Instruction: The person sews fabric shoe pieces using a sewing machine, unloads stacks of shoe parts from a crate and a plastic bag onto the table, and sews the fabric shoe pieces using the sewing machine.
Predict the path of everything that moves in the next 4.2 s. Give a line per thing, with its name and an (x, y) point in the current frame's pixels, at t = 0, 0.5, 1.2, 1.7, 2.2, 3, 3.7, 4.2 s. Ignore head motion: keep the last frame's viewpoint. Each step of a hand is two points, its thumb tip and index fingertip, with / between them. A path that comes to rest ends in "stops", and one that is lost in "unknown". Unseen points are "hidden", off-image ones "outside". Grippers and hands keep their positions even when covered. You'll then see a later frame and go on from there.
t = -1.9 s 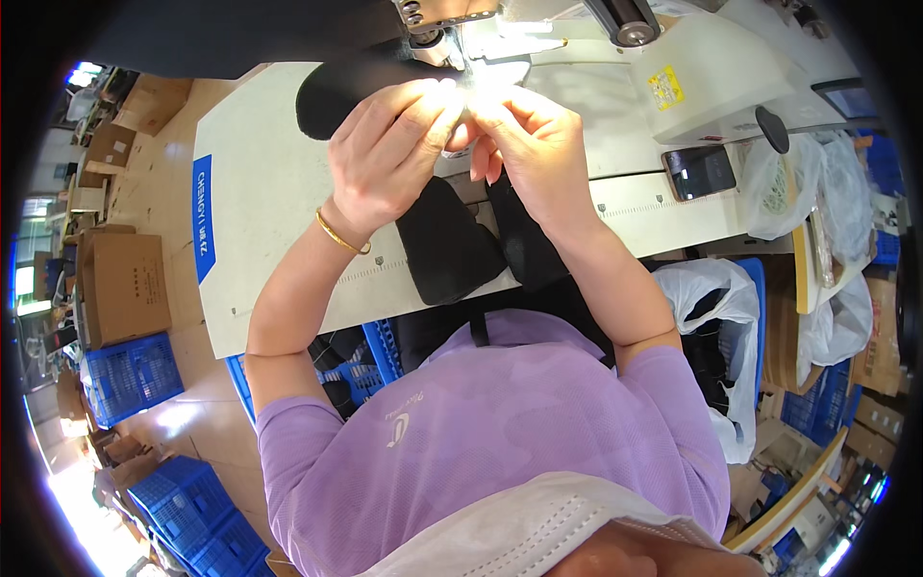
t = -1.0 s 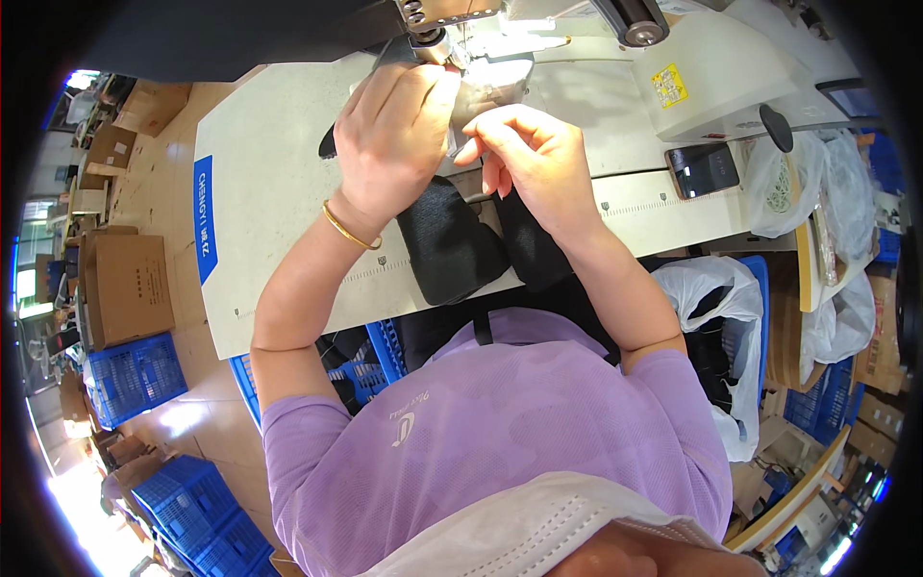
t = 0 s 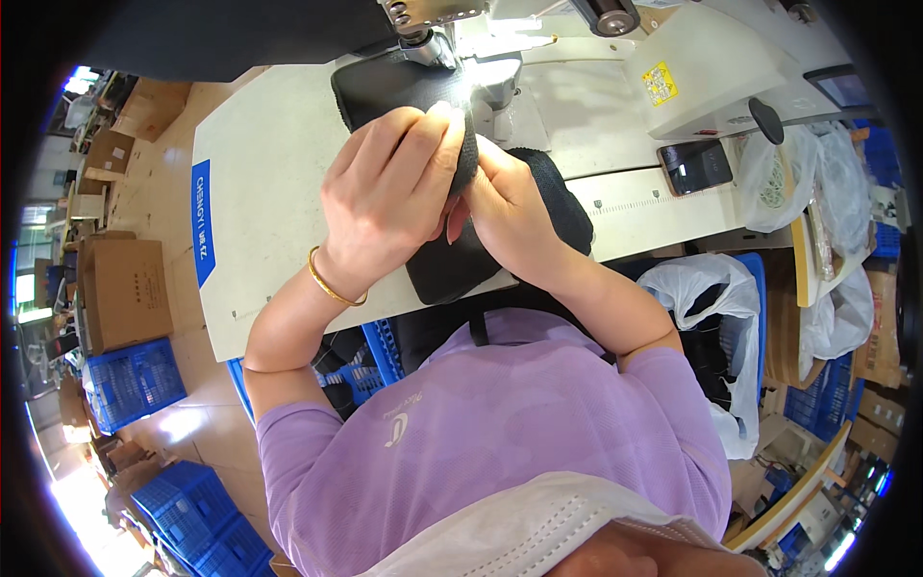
black fabric shoe tongue: (404, 98) (388, 77) (341, 95) hidden hidden hidden hidden hidden
black fabric shoe tongue: (450, 263) (450, 263) (450, 263) (502, 255) (526, 255) (578, 243) (389, 204) (385, 99)
left hand: (434, 176)/(455, 122) (424, 140)/(443, 100) (320, 59)/(346, 58) (422, 231)/(395, 184) (427, 215)/(393, 170) (441, 190)/(439, 162) (395, 165)/(375, 141) (403, 62)/(403, 54)
right hand: (455, 155)/(427, 167) (453, 137)/(429, 155) (502, 206)/(553, 153) (509, 201)/(542, 166) (503, 204)/(532, 175) (477, 152)/(470, 139) (488, 221)/(485, 208) (481, 125)/(468, 132)

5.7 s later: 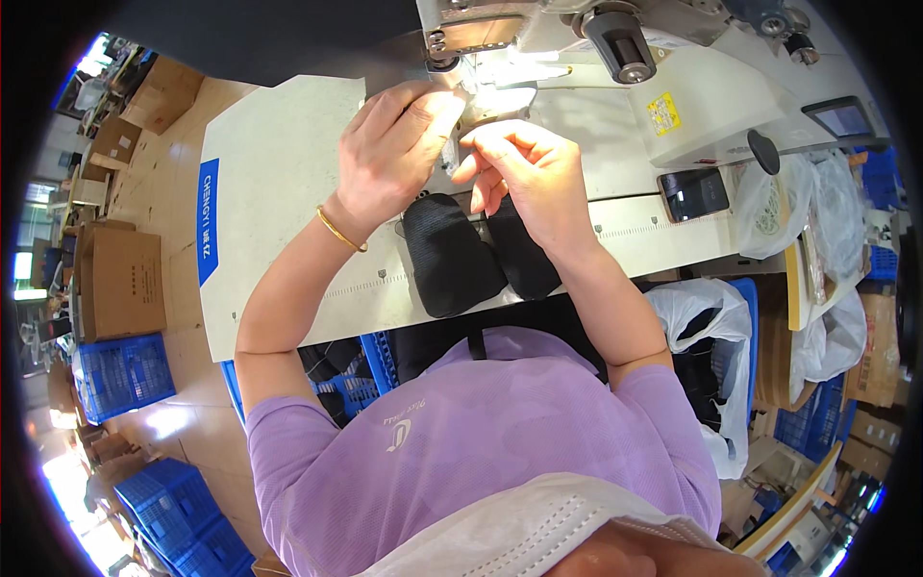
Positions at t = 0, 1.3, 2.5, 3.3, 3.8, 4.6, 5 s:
black fabric shoe tongue: (397, 75) (466, 135) (396, 106) (361, 103) (427, 141) (424, 94) (439, 130)
left hand: (431, 129)/(455, 104) (441, 136)/(481, 105) (447, 156)/(473, 137) (446, 130)/(457, 100) (407, 205)/(443, 171) (459, 168)/(479, 128) (373, 112)/(352, 75)
right hand: (482, 138)/(466, 148) (474, 178)/(461, 174) (497, 144)/(478, 163) (487, 143)/(470, 154) (459, 187)/(438, 172) (482, 139)/(453, 142) (529, 201)/(544, 163)

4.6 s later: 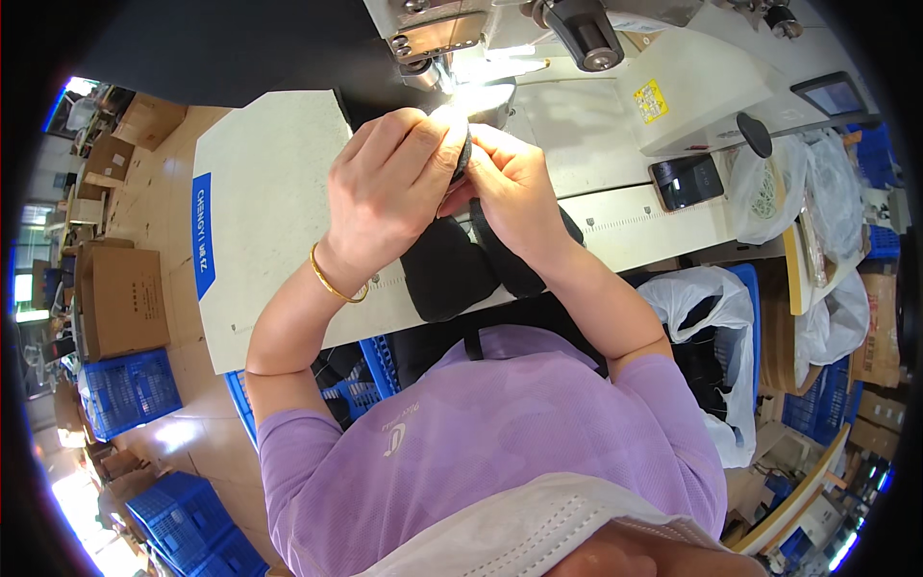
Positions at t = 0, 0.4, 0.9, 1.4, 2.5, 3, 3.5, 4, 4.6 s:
black fabric shoe tongue: (397, 101) (329, 58) stops
black fabric shoe tongue: (447, 270) (447, 270) (447, 270) (404, 228) (410, 160) (408, 120) (407, 101) (380, 87) (387, 82)
black mesh fabric piece: (516, 260) (516, 260) (520, 226) (500, 198) hidden hidden hidden hidden hidden
left hand: (437, 173)/(453, 131) (348, 124)/(326, 88) (401, 128)/(366, 100) (403, 207)/(404, 183) (407, 119)/(391, 99) (401, 81)/(398, 66) (408, 160)/(434, 134) (416, 146)/(432, 115) (431, 134)/(435, 102)
right hand: (459, 141)/(430, 146) (513, 200)/(525, 161) (529, 228)/(555, 191) (546, 179)/(554, 154) (484, 181)/(478, 174) (466, 147)/(455, 152) (462, 147)/(452, 163) (465, 136)/(451, 149) (456, 152)/(443, 165)

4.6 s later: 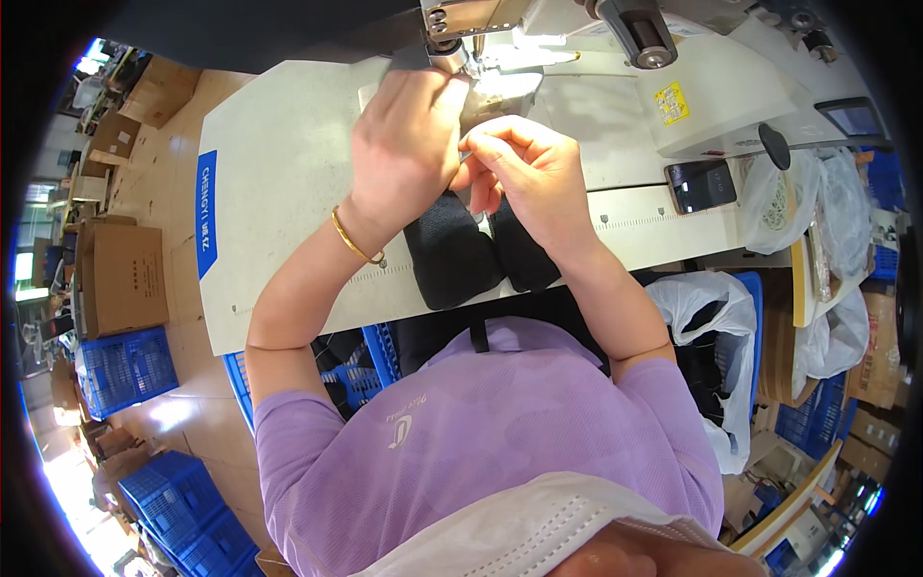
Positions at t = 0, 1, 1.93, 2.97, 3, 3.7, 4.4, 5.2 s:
black fabric shoe tongue: (408, 63) (416, 137) (375, 92) (380, 92) (380, 90) (427, 118) (432, 61) (448, 23)
black mesh fabric piece: (522, 254) (522, 254) (522, 254) (522, 254) (522, 254) (522, 254) (522, 254) (537, 210)
left hand: (450, 120)/(456, 88) (444, 188)/(462, 176) (446, 142)/(462, 113) (464, 121)/(469, 83) (462, 121)/(470, 82) (448, 184)/(483, 139) (493, 160)/(497, 93) (454, 69)/(415, 45)
right hand: (476, 140)/(461, 152) (485, 186)/(471, 200) (492, 122)/(475, 138) (526, 129)/(509, 139) (530, 131)/(513, 141) (479, 168)/(458, 165) (504, 130)/(480, 121) (559, 205)/(577, 171)

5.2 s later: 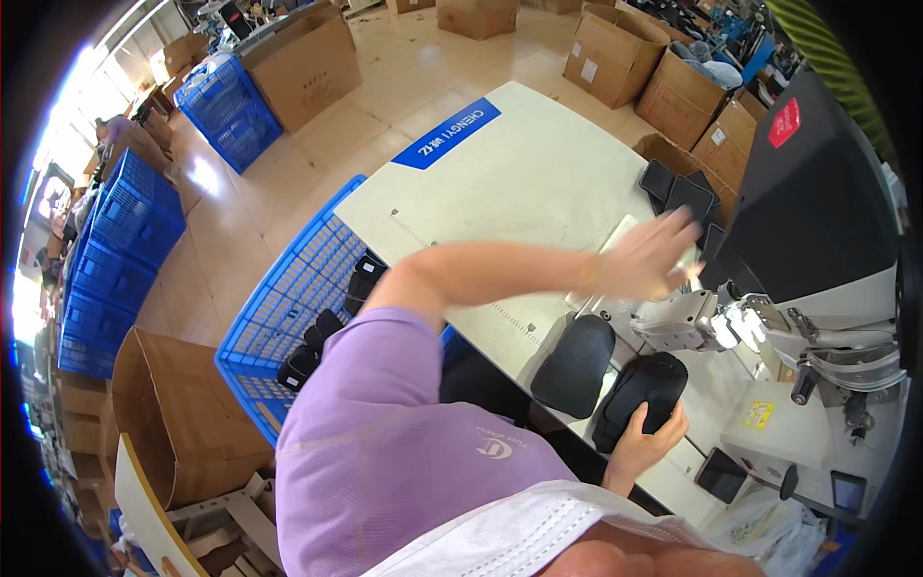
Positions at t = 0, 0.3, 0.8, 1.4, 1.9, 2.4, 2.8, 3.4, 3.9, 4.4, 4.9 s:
black fabric shoe tongue: (574, 366) (575, 373) (635, 323) (648, 317) (682, 300) (696, 289) (697, 259) (700, 263) (688, 320) (671, 311) (675, 311)
black mesh fabric piece: (640, 400) (634, 400) (651, 362) hidden hidden hidden hidden hidden hidden hidden hidden
left hand: (693, 280)/(690, 240) (585, 371)/(609, 324) (650, 312)/(652, 307) (655, 292)/(657, 269) (697, 264)/(699, 257) (661, 320)/(688, 324) (666, 301)/(694, 300) (668, 303)/(703, 300) (669, 313)/(695, 317) (635, 342)/(662, 350) (640, 337)/(680, 339)
right hand: (646, 408)/(676, 400) (654, 412)/(677, 405) (666, 369)/(655, 351) (662, 381)/(664, 371) (696, 347)/(680, 342) (695, 341)/(676, 344) (695, 333)/(677, 328) (678, 341)/(660, 336) (665, 351)/(652, 341) (664, 369)/(648, 360) (670, 366)/(657, 363)

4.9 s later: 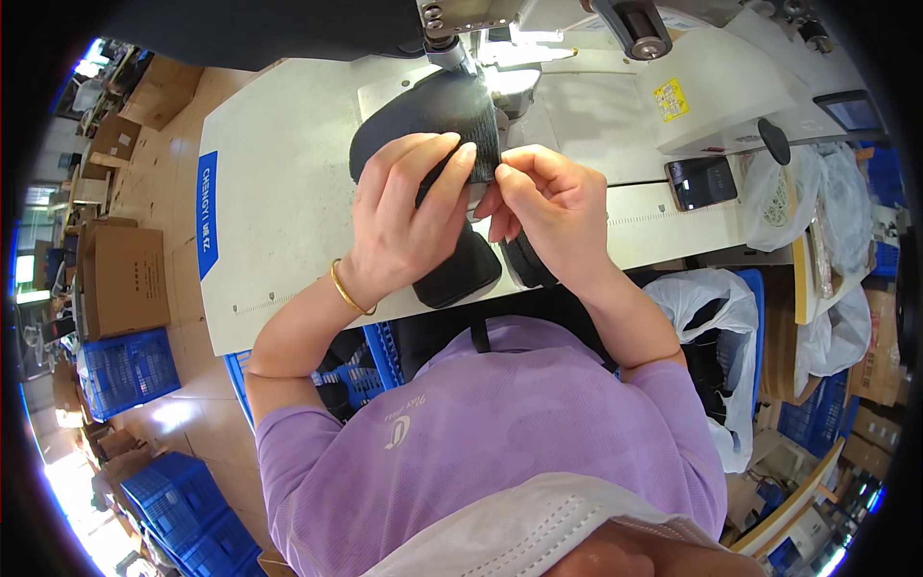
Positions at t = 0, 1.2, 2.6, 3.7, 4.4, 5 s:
black fabric shoe tongue: (430, 127) (349, 89) (422, 97) hidden hidden hidden
black fabric shoe tongue: (459, 271) (459, 271) (459, 271) (459, 271) (450, 229) (413, 190)
left hand: (444, 178)/(467, 142) (442, 115)/(453, 83) (457, 176)/(473, 126) (353, 81)/(336, 81) (433, 192)/(434, 151) (388, 162)/(377, 139)
right hand: (497, 170)/(484, 181) (488, 138)/(472, 153) (486, 141)/(454, 130) (517, 209)/(557, 169) (489, 179)/(475, 163) (496, 223)/(498, 214)

